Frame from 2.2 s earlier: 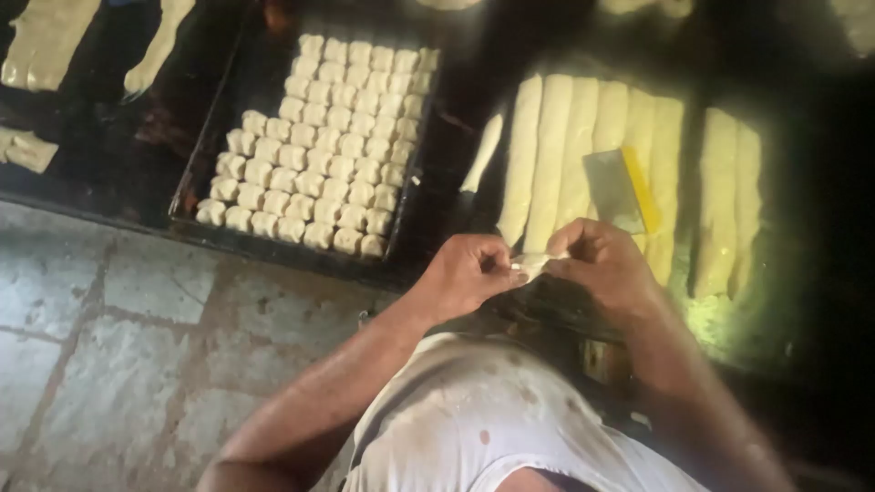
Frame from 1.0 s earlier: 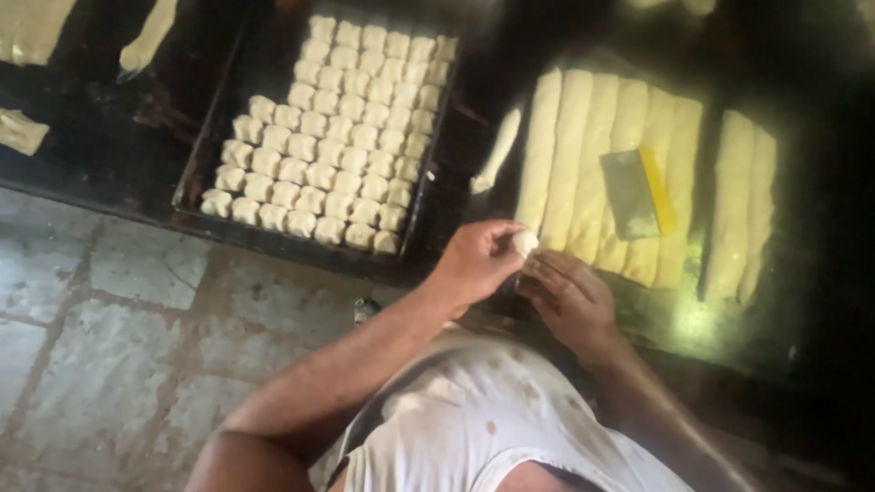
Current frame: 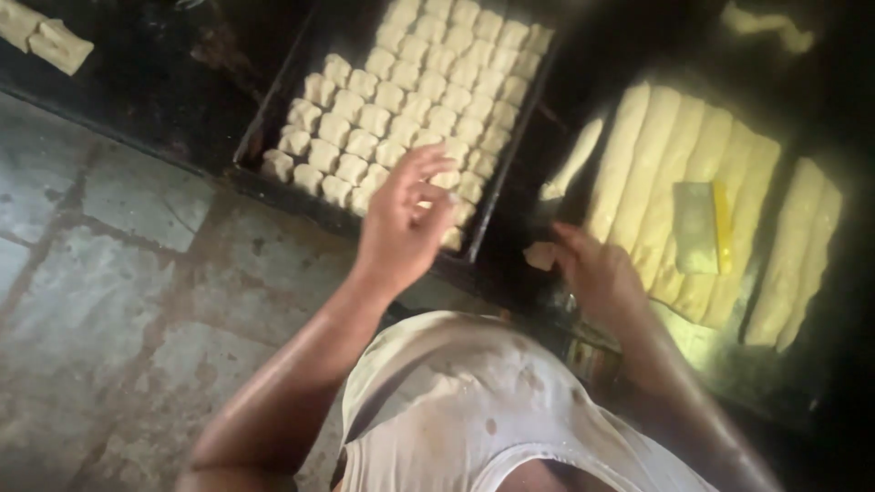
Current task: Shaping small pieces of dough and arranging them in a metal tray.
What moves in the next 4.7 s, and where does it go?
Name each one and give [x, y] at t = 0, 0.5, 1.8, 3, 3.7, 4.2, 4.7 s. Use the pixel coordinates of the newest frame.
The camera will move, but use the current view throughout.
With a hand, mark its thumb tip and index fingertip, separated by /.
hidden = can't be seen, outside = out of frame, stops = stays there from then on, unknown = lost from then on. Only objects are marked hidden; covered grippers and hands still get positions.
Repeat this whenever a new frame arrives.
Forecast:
long flat dough strip: [745, 232] [745, 232] [745, 232] [725, 344] [734, 343] [754, 348] [748, 339]
small dough piece: [541, 256] [498, 108] hidden hidden hidden hidden hidden
left hand: [454, 197]/[442, 146] [328, 130]/[315, 97] [405, 60]/[436, 30] [628, 321]/[626, 307] [624, 319]/[644, 301] [623, 320]/[624, 296] [605, 306]/[612, 293]
right hand: [561, 247]/[562, 228] [512, 105]/[511, 117] [779, 226]/[778, 207] [749, 391]/[773, 372] [657, 355]/[698, 332] [646, 356]/[677, 330] [609, 345]/[626, 322]

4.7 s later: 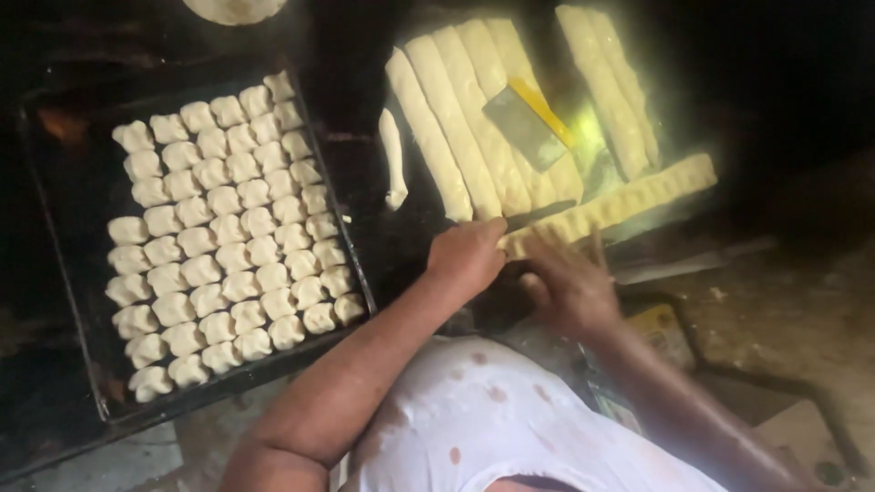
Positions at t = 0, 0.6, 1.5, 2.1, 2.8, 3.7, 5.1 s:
yellow-handled dough scraper: [528, 123] [528, 123] [537, 221] [658, 191] [729, 151] [510, 110] [510, 110]
long flat dough strip: [602, 212] [581, 220] [572, 225] hidden hidden hidden hidden
small dough piece: hidden hidden [459, 265] [459, 267] [458, 275] [367, 282] [449, 253]
left hand: [500, 252]/[496, 237] [464, 264]/[459, 257] [449, 265]/[439, 248] [449, 264]/[433, 250] [453, 288]/[439, 263] [364, 296]/[360, 274] [434, 245]/[428, 236]
right hand: [528, 280]/[528, 248] [516, 179]/[528, 147] [543, 240]/[552, 218] [644, 198]/[656, 194] [722, 144]/[742, 137] [394, 293]/[381, 281] [477, 247]/[475, 238]

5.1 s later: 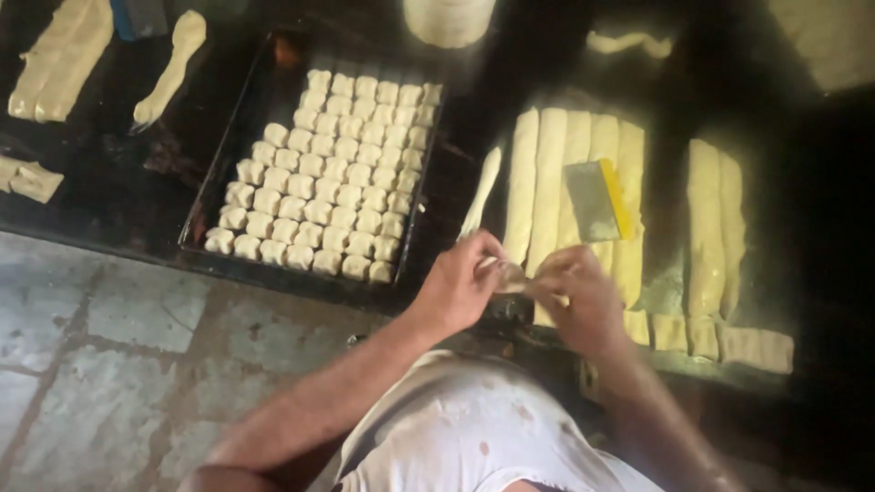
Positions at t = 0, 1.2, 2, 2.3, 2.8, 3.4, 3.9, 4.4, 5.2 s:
thin dough offcut: [483, 191] [483, 191] [483, 191] [483, 191] [483, 191] [483, 191] [506, 208] [492, 217] [492, 217]
small dough piece: [509, 277] [499, 258] [338, 62] [359, 81] hidden hidden hidden hidden hidden
small dough piece: [545, 314] [545, 314] [545, 314] [545, 314] [545, 314] [519, 302] [428, 223] [482, 260] [544, 268]
left hand: [502, 263]/[500, 255] [497, 268]/[512, 255] [313, 193]/[304, 165] [285, 131]/[294, 110] [309, 122]/[313, 123] [504, 306]/[505, 295] [431, 241]/[424, 203] [486, 285]/[491, 262] [541, 280]/[537, 264]
right hand: [532, 287]/[535, 278] [507, 291]/[515, 266] [351, 45]/[357, 63] [358, 90]/[353, 78] [603, 230]/[601, 223] [537, 317]/[528, 300] [503, 272]/[492, 260] [505, 255]/[509, 231] [564, 253]/[556, 241]

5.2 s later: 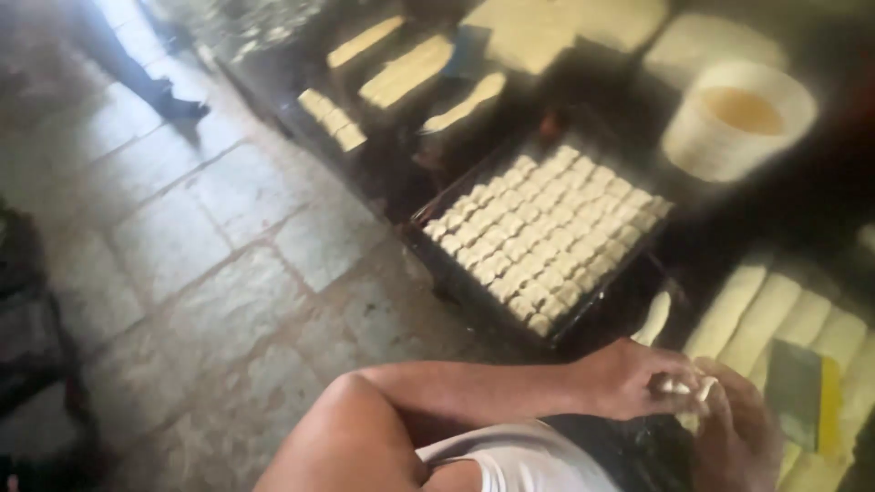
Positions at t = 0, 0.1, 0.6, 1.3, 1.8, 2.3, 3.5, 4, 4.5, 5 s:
small dough piece: [690, 390] [692, 386] [594, 325] [578, 302] [542, 258] hidden hidden hidden hidden hidden
small dough piece: hidden hidden hidden hidden hidden hidden outside [656, 298] [675, 316] [676, 339]
left hand: [682, 398]/[683, 382] [679, 402]/[678, 378] [575, 339]/[559, 336] [584, 312]/[592, 310] [528, 269]/[526, 225] [534, 178]/[540, 177] [589, 272]/[608, 261] [647, 317]/[649, 297] [669, 320]/[671, 318] [666, 343]/[672, 350]
right hand: [710, 391]/[706, 375] [707, 385]/[698, 365] [639, 351]/[660, 324] [594, 339]/[591, 333] [545, 264]/[554, 263] [620, 164]/[614, 160] outside [647, 371]/[655, 338] [634, 372]/[629, 354] [679, 358]/[693, 353]

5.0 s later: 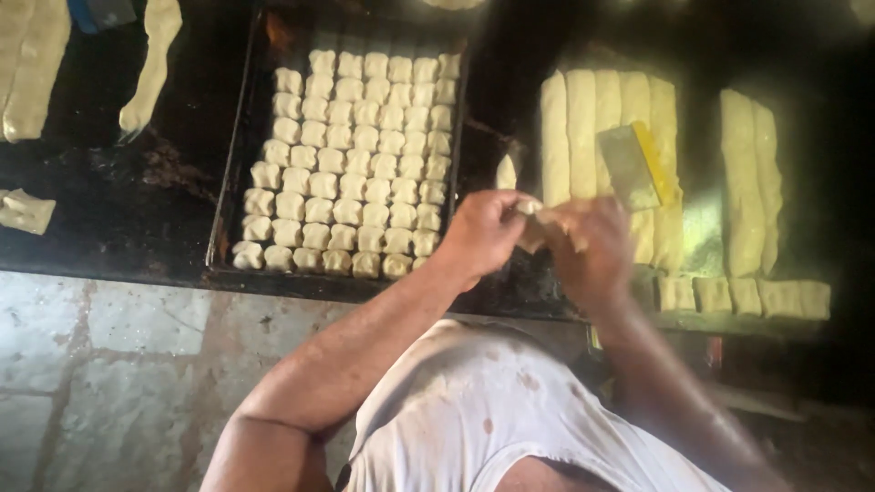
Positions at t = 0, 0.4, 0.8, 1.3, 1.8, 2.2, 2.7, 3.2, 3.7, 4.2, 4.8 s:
thin dough offcut: [506, 174] [506, 174] [506, 174] [508, 194] [531, 255] stops
small dough piece: [533, 221] [574, 235] [572, 240] [474, 176] [517, 166] [541, 202] [463, 232] [403, 149] [354, 81] hidden hidden
small dough piece: [675, 292] [675, 292] [675, 292] [675, 292] [675, 292] [675, 292] hidden hidden hidden hidden [659, 335]
left hand: [529, 219]/[537, 220] [560, 236]/[552, 234] [575, 258]/[569, 232] [483, 185]/[473, 162] [520, 168]/[515, 148] [550, 208]/[551, 208] [447, 210]/[423, 175] [303, 264]/[290, 237] [285, 273]/[274, 252] [310, 267]/[303, 244] [509, 295]/[515, 286]
right hand: [547, 223]/[554, 213] [572, 237]/[567, 221] [577, 232]/[580, 218] [513, 240]/[513, 221] [540, 262]/[535, 261] [559, 232]/[556, 222] [483, 232]/[467, 216] [343, 60]/[334, 50] [363, 87]/[351, 72] [424, 0]/outside [659, 365]/[681, 345]

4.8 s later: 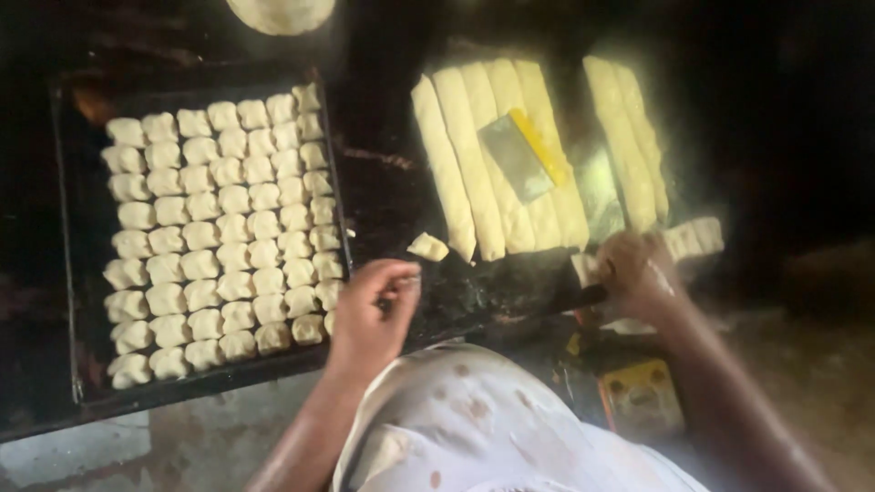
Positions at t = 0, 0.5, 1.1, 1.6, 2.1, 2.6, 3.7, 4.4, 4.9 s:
small dough piece: [587, 268] [387, 216] [404, 213] [439, 235] [459, 241] [426, 243] [398, 176] [156, 107] [151, 71]
left hand: [412, 284]/[416, 272] [390, 206]/[390, 196] [414, 214]/[406, 208] [443, 230]/[449, 220] [461, 247]/[455, 238] [429, 244]/[435, 216] [231, 326]/[214, 306] [182, 369]/[175, 360] [173, 376]/[167, 368]
right hand: [590, 298]/[604, 272] [436, 244]/[428, 224] [475, 258]/[468, 248] [455, 228]/[460, 217] [464, 213]/[451, 200] [458, 271]/[449, 242] [414, 182]/[413, 154] [179, 79]/[173, 71] [173, 60]/[166, 57]

